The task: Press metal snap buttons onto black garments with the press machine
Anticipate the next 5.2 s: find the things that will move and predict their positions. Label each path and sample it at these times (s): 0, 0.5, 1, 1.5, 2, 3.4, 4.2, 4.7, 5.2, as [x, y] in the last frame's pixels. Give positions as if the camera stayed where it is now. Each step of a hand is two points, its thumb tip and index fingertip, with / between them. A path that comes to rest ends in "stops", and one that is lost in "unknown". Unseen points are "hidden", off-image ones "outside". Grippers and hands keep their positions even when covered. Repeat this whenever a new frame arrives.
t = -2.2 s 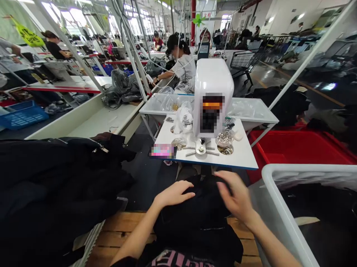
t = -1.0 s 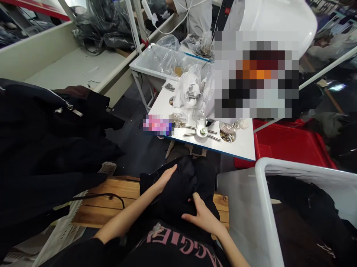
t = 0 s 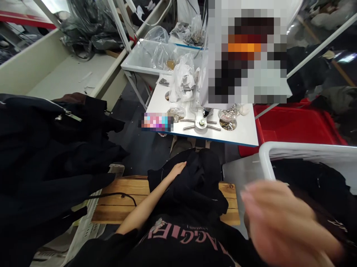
black garment: [191, 184] [192, 180] [189, 178] [187, 178] [188, 178] [186, 177] [186, 180] stops
small metal snap button: hidden hidden hidden [226, 125] [202, 119] [204, 117] hidden hidden hidden
right hand: [252, 220]/[247, 248] [223, 134]/[222, 127] [221, 131]/[219, 128] [227, 126]/[225, 125] [204, 117]/[207, 117] [207, 115]/[210, 114] [230, 112]/[227, 107] [231, 116]/[228, 112] [230, 115]/[226, 111]

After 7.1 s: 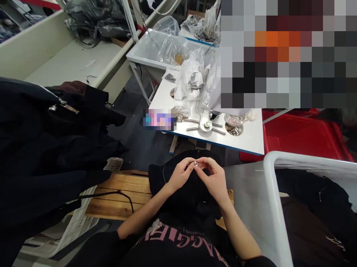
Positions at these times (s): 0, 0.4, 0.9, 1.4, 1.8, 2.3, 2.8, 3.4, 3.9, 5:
small metal snap button: [196, 163] [195, 169] [199, 173] [200, 173] [201, 174] [203, 174] [203, 176] [204, 175] [203, 174] [213, 136]
right hand: [195, 167]/[196, 161] [197, 173]/[198, 167] [199, 176]/[199, 169] [201, 177]/[201, 169] [201, 177]/[201, 169] [203, 178]/[203, 168] [205, 180]/[204, 172] [206, 179]/[206, 172] [207, 179]/[206, 171] [215, 137]/[214, 137]

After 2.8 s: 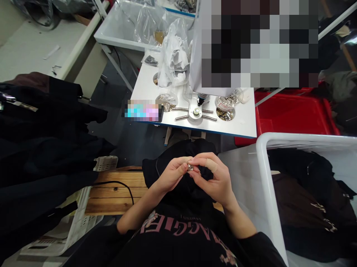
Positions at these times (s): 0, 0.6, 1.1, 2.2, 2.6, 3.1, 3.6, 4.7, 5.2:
small metal snap button: [190, 167] [191, 166] [191, 165] [202, 123] [198, 107] stops
left hand: [187, 163]/[196, 171] [189, 161]/[197, 171] [189, 160]/[196, 170] [184, 153]/[190, 154] stops
right hand: [193, 170]/[190, 162] [195, 170]/[193, 162] [195, 169]/[193, 161] [204, 123]/[203, 124] [198, 107]/[200, 110] stops

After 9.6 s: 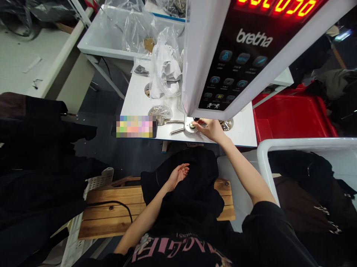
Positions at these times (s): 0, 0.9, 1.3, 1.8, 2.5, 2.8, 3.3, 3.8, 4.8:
small metal snap button: [194, 122] [198, 137] [198, 145] [198, 140] [196, 123] stops
right hand: [194, 123]/[195, 126] [202, 136]/[198, 136] [204, 146]/[199, 146] [202, 140]/[199, 141] [196, 123]/[196, 123] stops

